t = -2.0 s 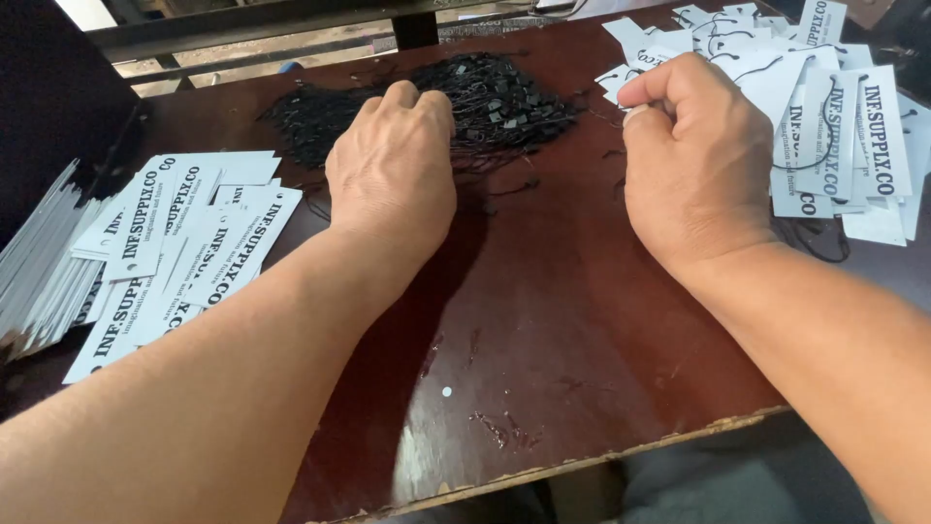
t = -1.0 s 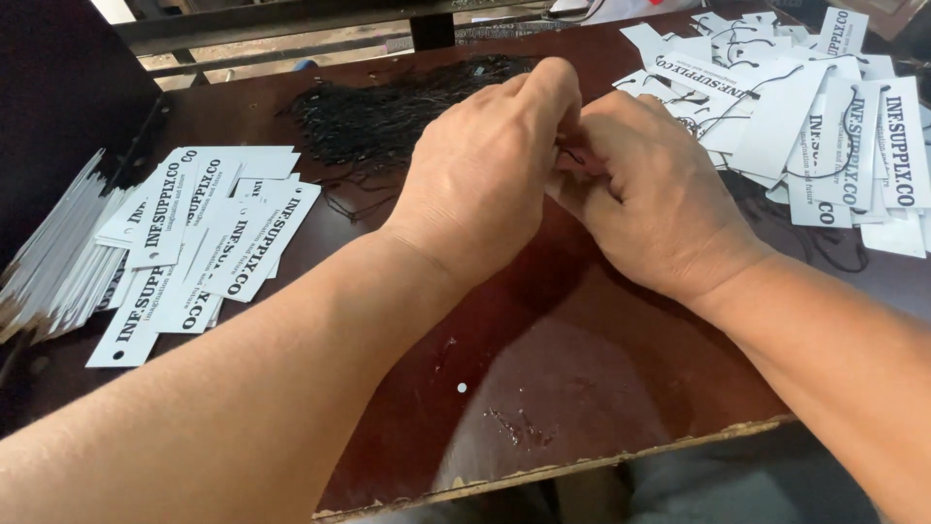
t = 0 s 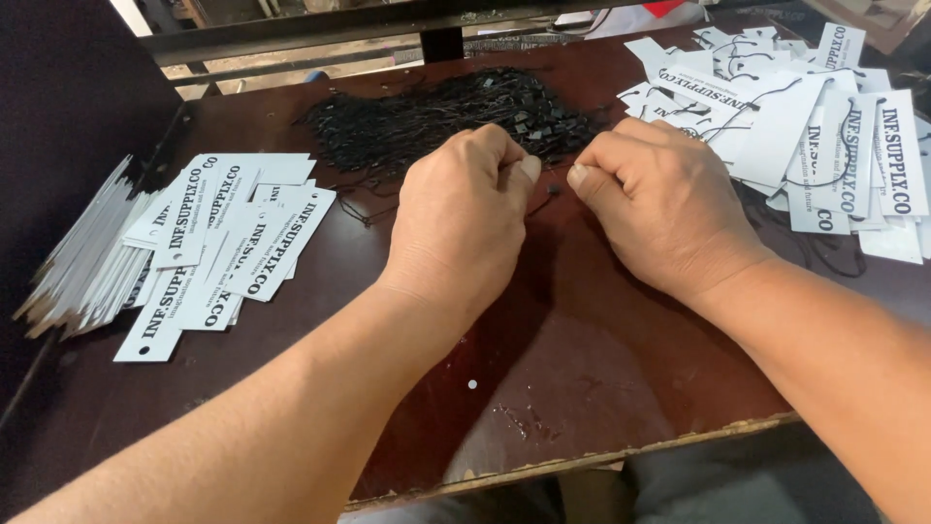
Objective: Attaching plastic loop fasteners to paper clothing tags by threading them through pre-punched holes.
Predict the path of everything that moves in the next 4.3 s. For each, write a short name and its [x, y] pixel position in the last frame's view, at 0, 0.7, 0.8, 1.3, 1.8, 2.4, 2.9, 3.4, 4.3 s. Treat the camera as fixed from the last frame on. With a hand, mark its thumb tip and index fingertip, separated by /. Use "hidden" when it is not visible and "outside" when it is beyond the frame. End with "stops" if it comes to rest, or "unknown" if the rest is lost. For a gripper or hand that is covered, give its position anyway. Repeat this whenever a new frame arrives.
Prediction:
white printed paper tag: [288, 243] [288, 243] [288, 243] [288, 243] [274, 240] [259, 236] [251, 237] [343, 228] [478, 239]
black string loop fastener: [554, 167] [560, 185] [560, 187] [559, 185] hidden hidden hidden hidden [555, 159]
left hand: [527, 162]/[518, 193] [546, 176]/[546, 216] [546, 172]/[545, 215] [550, 173]/[546, 214] [350, 203]/[327, 195] [276, 219]/[213, 248] [231, 216]/[256, 215] [319, 215]/[345, 190] [450, 242]/[487, 198]
right hand: [579, 167]/[589, 188] [571, 184]/[559, 175] [565, 182]/[566, 186] [574, 184]/[575, 193] [577, 176]/[583, 191] [575, 175]/[581, 189] [574, 176]/[581, 190] [574, 174]/[580, 191] [572, 165]/[574, 177]

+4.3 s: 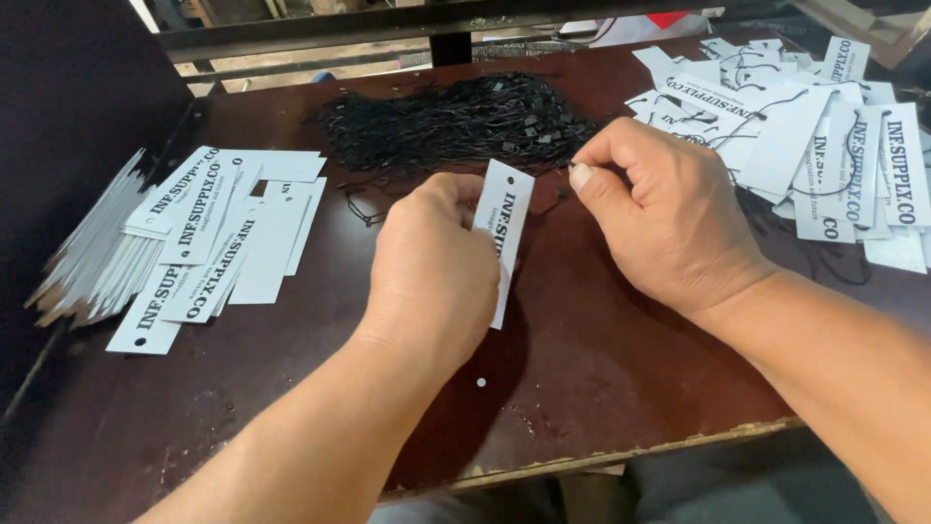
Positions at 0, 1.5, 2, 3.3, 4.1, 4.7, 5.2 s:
white printed paper tag: [496, 243] [540, 229] [540, 249] [537, 254] [538, 263] [555, 273] [599, 274]
black string loop fastener: [569, 166] [561, 183] [557, 184] hidden hidden hidden hidden
left hand: [465, 246]/[501, 203] [532, 247]/[570, 209] [535, 242]/[571, 201] [525, 249]/[567, 203] [532, 249]/[571, 212] [541, 218]/[557, 222] [526, 209]/[527, 234]
right hand: [585, 173]/[587, 185] [568, 192]/[569, 210] [564, 194]/[565, 211] [550, 192]/[569, 215] [556, 199]/[569, 210] [555, 205]/[566, 211] [566, 217]/[544, 231]

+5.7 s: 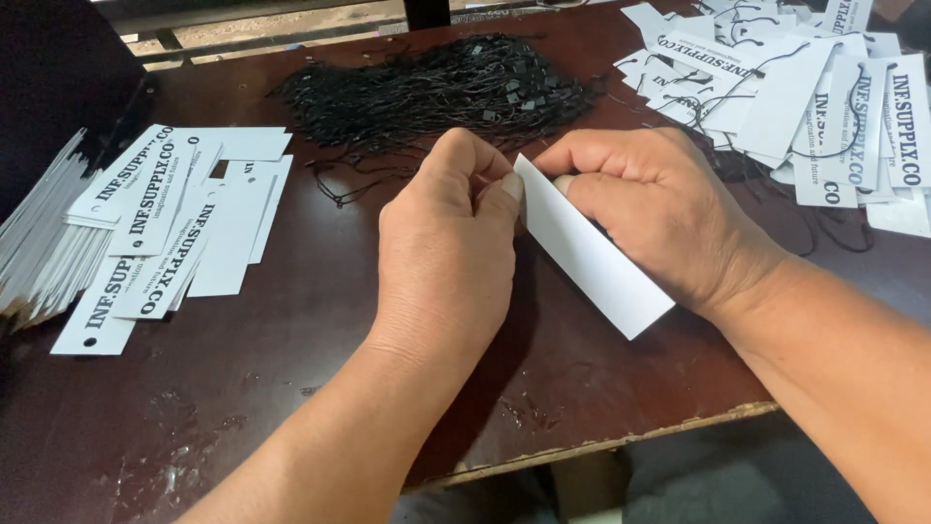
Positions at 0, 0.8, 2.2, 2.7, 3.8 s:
white printed paper tag: [591, 247] [528, 265] [527, 265] [520, 260] [530, 262]
left hand: [506, 184]/[511, 198] [520, 166]/[524, 210] [516, 182]/[533, 202] [515, 185]/[532, 199] [522, 192]/[539, 207]
right hand: [562, 191]/[519, 203] [528, 200]/[522, 197] [531, 162]/[553, 169] [539, 163]/[545, 180] [536, 160]/[554, 172]

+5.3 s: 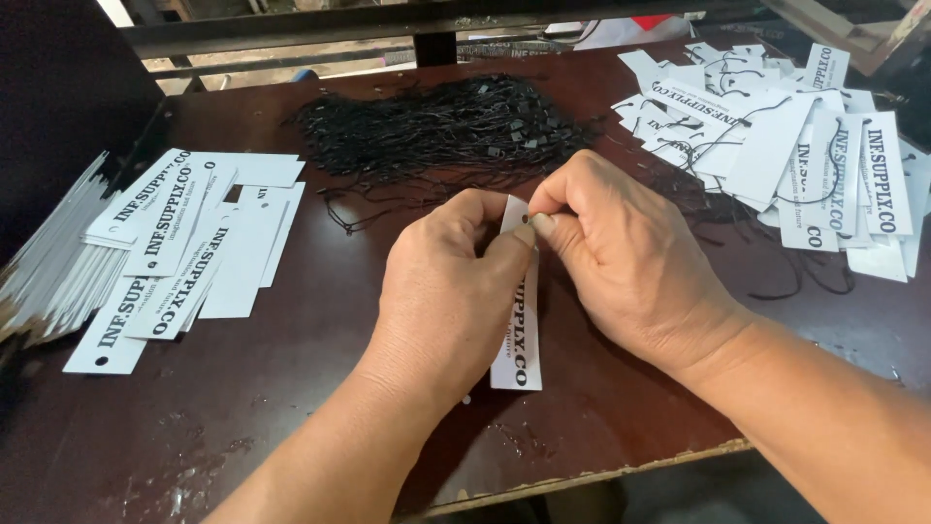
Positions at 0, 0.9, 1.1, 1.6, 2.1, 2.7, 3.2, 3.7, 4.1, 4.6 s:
white printed paper tag: [519, 294] [562, 299] [591, 287] [600, 289] [665, 169] [747, 139] [787, 118] [741, 148] stops
black string loop fastener: [527, 217] [533, 218] [557, 200] [613, 157] [666, 117] [751, 96] [754, 90] [720, 112] stops
left hand: [521, 231]/[535, 241] [524, 245]/[533, 234] [533, 240]/[534, 243] [508, 222]/[507, 247] [505, 225]/[503, 251] [525, 245]/[521, 268] [521, 246]/[521, 262] [443, 233]/[456, 212] [446, 236]/[460, 215] [452, 237]/[467, 220]
right hand: [546, 215]/[548, 223] [548, 213]/[550, 226] [541, 210]/[544, 232] [558, 240]/[540, 240] [691, 149]/[690, 121] [758, 141]/[773, 90] [820, 107]/[818, 56] [602, 203]/[577, 193] [572, 233]/[549, 195] [587, 229]/[571, 211]

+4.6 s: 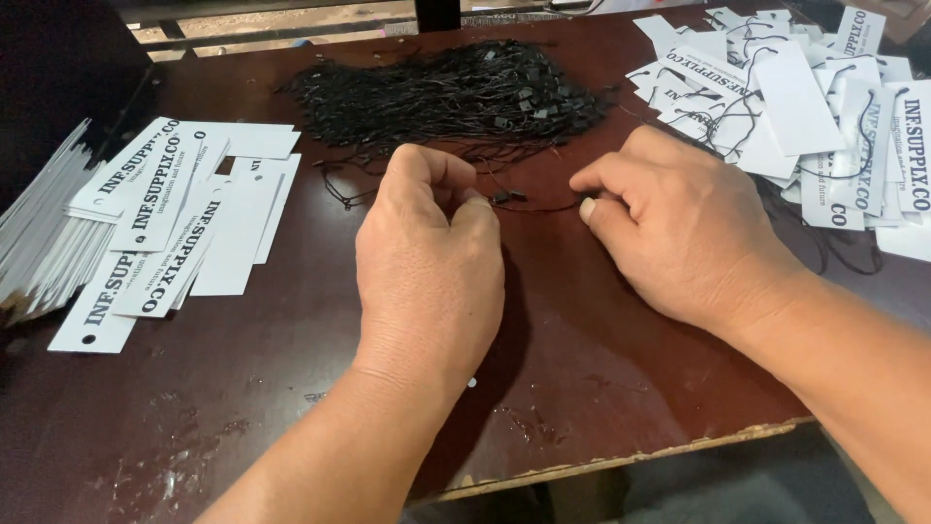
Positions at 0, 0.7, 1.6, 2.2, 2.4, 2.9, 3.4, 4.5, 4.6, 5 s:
black string loop fastener: [550, 208] [567, 204] [604, 160] [551, 205] [548, 233] [532, 225] [575, 270] [600, 268] stops
left hand: [458, 210]/[473, 192] [505, 215]/[511, 226] [466, 193]/[480, 192] [506, 218]/[523, 197] [537, 223]/[536, 194] [533, 198]/[513, 195] [489, 168]/[494, 187] [273, 202]/[214, 184] [271, 201]/[229, 137] [277, 207]/[228, 187]
right hand: [600, 203]/[583, 185] [609, 183]/[626, 186] [764, 121]/[771, 96] [582, 215]/[566, 173] [552, 240]/[547, 204] [521, 242]/[532, 227] [566, 190]/[567, 209] [605, 170]/[598, 192] stops

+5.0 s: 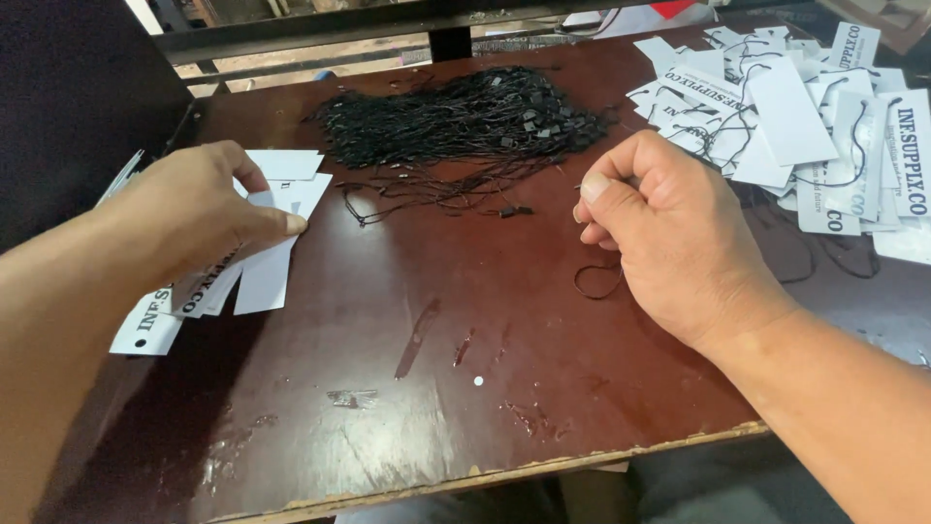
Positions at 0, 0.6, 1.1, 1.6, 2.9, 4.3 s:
white paper tag with blank back: [268, 253] [321, 246] [558, 281] [563, 256] [569, 272] [562, 265]
black string loop fastener: [595, 277] [593, 275] [602, 254] [602, 270] [573, 190] [573, 191]
left hand: [299, 225]/[257, 207] [329, 174]/[318, 182] [539, 239]/[531, 210] [560, 195]/[569, 191] [565, 216]/[584, 203] [556, 221]/[574, 185]
right hand: [597, 186]/[593, 207] [589, 183]/[587, 207] [591, 187]/[590, 203] [602, 177]/[605, 187] [591, 194]/[589, 201] [582, 201]/[586, 199]

